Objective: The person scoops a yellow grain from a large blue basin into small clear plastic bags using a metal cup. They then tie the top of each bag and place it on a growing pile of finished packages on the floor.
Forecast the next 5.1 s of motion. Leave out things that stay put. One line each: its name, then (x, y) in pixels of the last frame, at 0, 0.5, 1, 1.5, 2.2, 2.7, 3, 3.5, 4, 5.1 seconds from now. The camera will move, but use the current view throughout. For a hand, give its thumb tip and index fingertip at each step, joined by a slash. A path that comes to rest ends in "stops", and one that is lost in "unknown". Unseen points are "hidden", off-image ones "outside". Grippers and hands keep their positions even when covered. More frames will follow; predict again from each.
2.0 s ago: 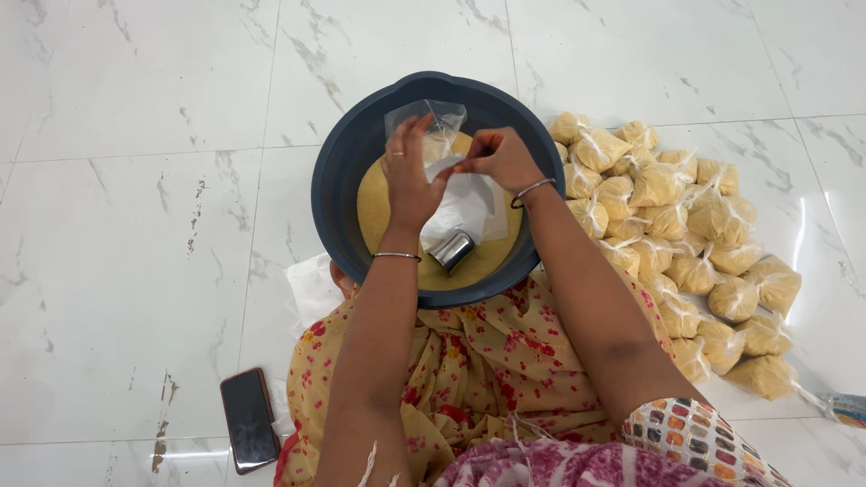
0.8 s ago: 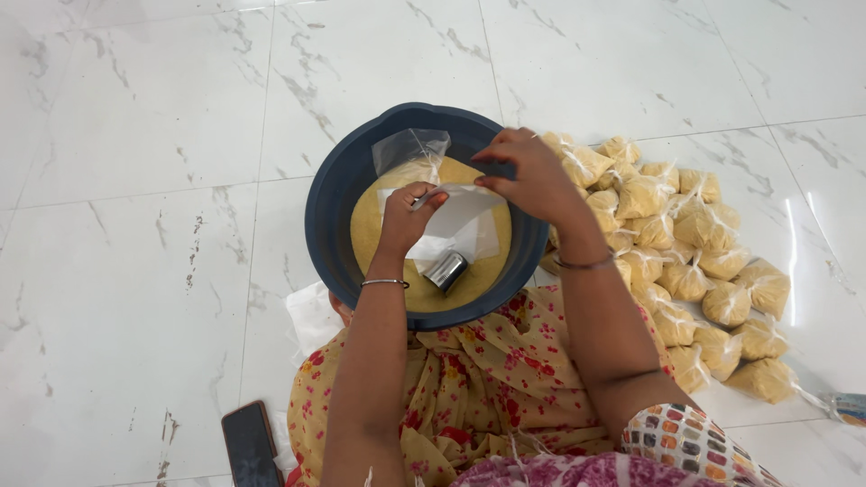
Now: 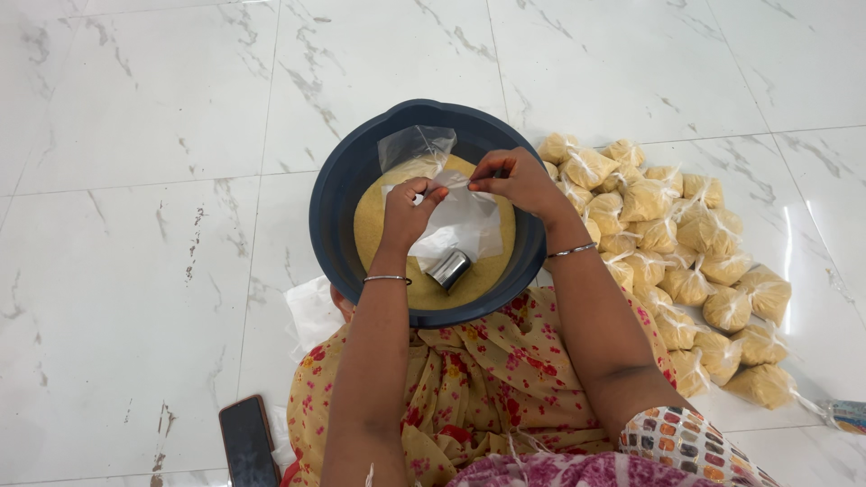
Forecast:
small clear plastic bag: (457, 210) (457, 211) (456, 214) (457, 216) (415, 170) (414, 203) (412, 202) (420, 195) (443, 183) (444, 185)
left hand: (447, 193)/(441, 193) (448, 191)/(442, 187) (450, 194)/(447, 191) (450, 194)/(448, 189) (371, 166)/(375, 162) (360, 169)/(364, 163) (362, 169)/(368, 166) (390, 172)/(398, 173) (420, 171)/(431, 203) (419, 184)/(437, 171)
right hand: (474, 189)/(474, 185) (470, 188)/(491, 181) (470, 187)/(467, 182) (467, 195)/(482, 188) outside/(633, 463) (494, 214)/(483, 191) (467, 223)/(458, 208) (456, 213)/(468, 205) (454, 197)/(480, 188) (477, 170)/(467, 172)

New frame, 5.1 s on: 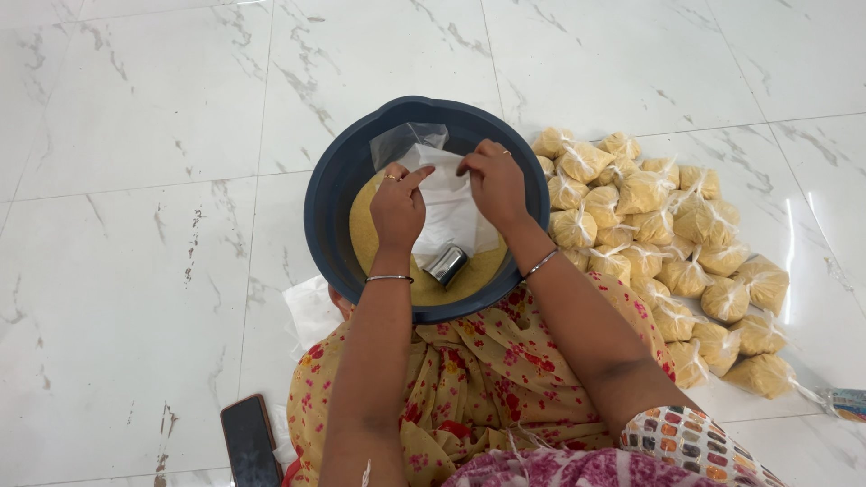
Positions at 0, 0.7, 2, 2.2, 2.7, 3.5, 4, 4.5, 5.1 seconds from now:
small clear plastic bag: (440, 183) (408, 188) (373, 174) (373, 174) (378, 170) (371, 172) (344, 168) (344, 167) (349, 172)
small steel cup: (444, 264) (444, 264) hidden hidden (423, 274) (435, 275) (442, 275) stops
stack of empty clear plastic bags: (451, 227) (451, 227) (449, 166) (449, 153) (445, 202) (429, 210) (420, 214) (424, 219) (419, 149)
left hand: (415, 182)/(433, 169) (379, 176)/(372, 169) (370, 187)/(345, 153) (370, 187)/(347, 153) (371, 177)/(371, 161) (363, 178)/(361, 157) (339, 180)/(308, 161) stops
right hand: (473, 167)/(463, 169) (436, 207)/(439, 185) (470, 240)/(436, 194) (463, 223)/(436, 175) (443, 273)/(430, 261) (434, 249)/(406, 228) (426, 221)/(420, 205) (433, 215)/(429, 200) (446, 147)/(440, 144)

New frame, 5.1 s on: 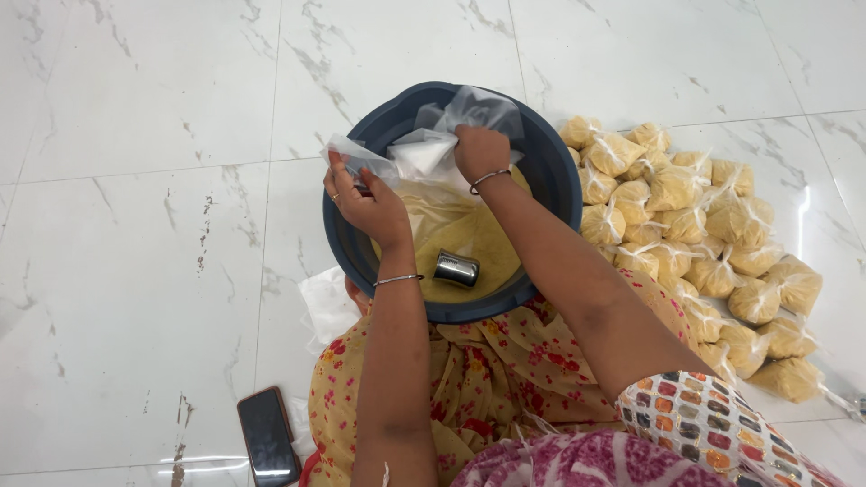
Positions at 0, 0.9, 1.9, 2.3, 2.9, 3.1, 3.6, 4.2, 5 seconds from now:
small clear plastic bag: (368, 165) (383, 157) (430, 184) (438, 188) (455, 208) (454, 209) (459, 215) (457, 212) (437, 202)
small steel cup: (456, 269) (442, 274) (456, 283) (468, 236) (475, 194) (474, 194) (469, 187) (487, 188) (485, 265)
stack of empty clear plastic bags: (447, 143) (452, 170) stops
left hand: (363, 174)/(331, 148) (374, 166)/(376, 147) (421, 186)/(422, 168) (427, 182)/(430, 167) (444, 202)/(458, 177) (448, 206)/(459, 176) (455, 212)/(462, 164) (446, 200)/(458, 160) (427, 185)/(425, 136)
right hand: (464, 139)/(458, 136) (458, 290)/(441, 264) (483, 285)/(437, 278) (484, 261)/(454, 228) (486, 215)/(477, 178) (485, 213)/(473, 176) (494, 189)/(463, 162) (496, 202)/(485, 169) (478, 262)/(477, 257)

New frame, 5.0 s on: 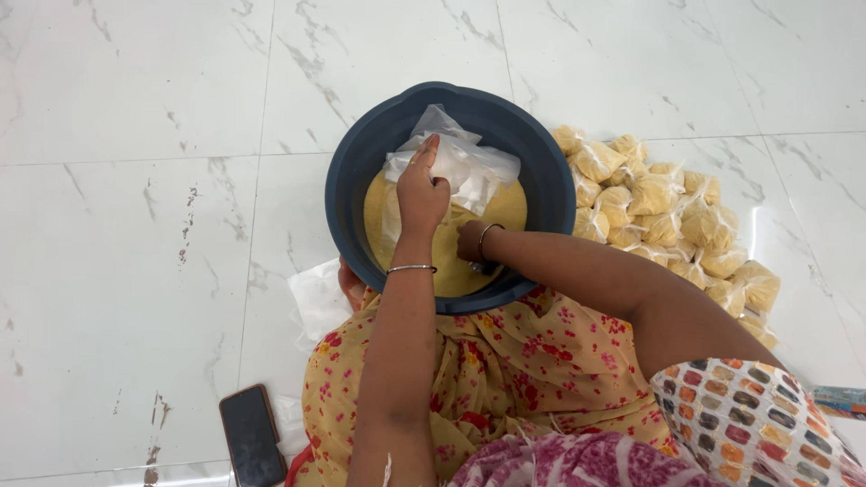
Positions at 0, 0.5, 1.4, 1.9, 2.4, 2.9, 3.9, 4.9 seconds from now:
small clear plastic bag: (447, 196) (445, 198) (452, 200) (462, 212) (464, 214) (464, 217) (464, 208) (468, 208)
small steel cup: (480, 264) (452, 277) (510, 209) (493, 182) (491, 180) (489, 172) (489, 253) (489, 253)
left hand: (437, 178)/(438, 130) (431, 177)/(432, 142) (442, 200)/(447, 147) (455, 209)/(465, 150) (455, 207)/(465, 150) (456, 209)/(465, 152) (452, 213)/(477, 162) (453, 211)/(472, 158)
right hand: (474, 260)/(472, 255) (481, 274)/(439, 266) (507, 234)/(487, 192) (486, 204)/(483, 164) (492, 196)/(480, 158) (492, 191)/(479, 157) (488, 210)/(474, 189) (502, 225)/(474, 196)

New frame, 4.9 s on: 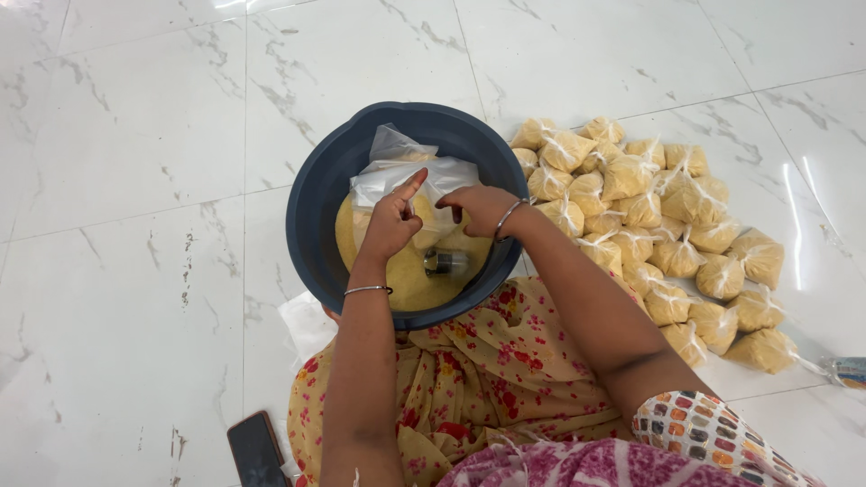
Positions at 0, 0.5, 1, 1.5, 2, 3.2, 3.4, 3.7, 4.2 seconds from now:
small clear plastic bag: (432, 219) (424, 214) (439, 211) (448, 208) (447, 217) (390, 210) (428, 256) (425, 243) (431, 243)
left hand: (418, 223)/(426, 171) (396, 200)/(403, 166) (405, 211)/(409, 208) (424, 205)/(420, 204) (431, 202)/(425, 211) (407, 213)/(412, 225) (422, 223)/(418, 229) (443, 244)/(431, 239) (428, 235)/(423, 232)
right hand: (468, 231)/(438, 205) (436, 197)/(435, 196) (456, 183)/(458, 183) (471, 179)/(471, 180) (471, 204)/(471, 201) (425, 236)/(419, 231) (430, 223)/(425, 216) (442, 222)/(436, 214) (434, 218)/(433, 213)

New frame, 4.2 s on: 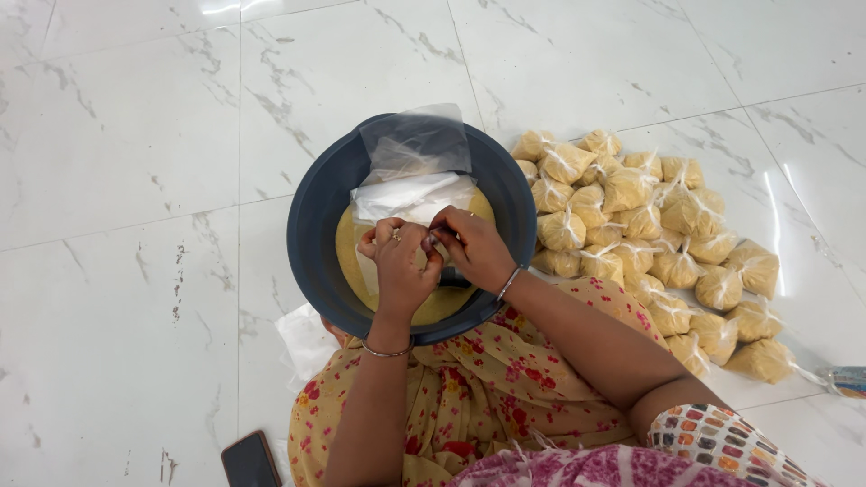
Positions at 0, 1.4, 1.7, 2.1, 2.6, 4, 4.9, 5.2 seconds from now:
small clear plastic bag: (436, 257) (437, 262) (429, 256) (424, 256) (445, 257) (433, 236) (678, 241) (673, 252)
left hand: (432, 249)/(428, 245) (426, 238)/(424, 241) (430, 239)/(420, 241) (416, 238)/(406, 242) (444, 246)/(440, 239) (453, 261)/(423, 203) (437, 260)/(434, 248) (432, 257)/(430, 247)
right hand: (438, 231)/(437, 226) (434, 243)/(436, 208) (433, 242)/(436, 214) (431, 248)/(429, 229) (449, 225)/(455, 223) (453, 216)/(451, 217) (687, 205)/(697, 206) (689, 182)/(703, 181)

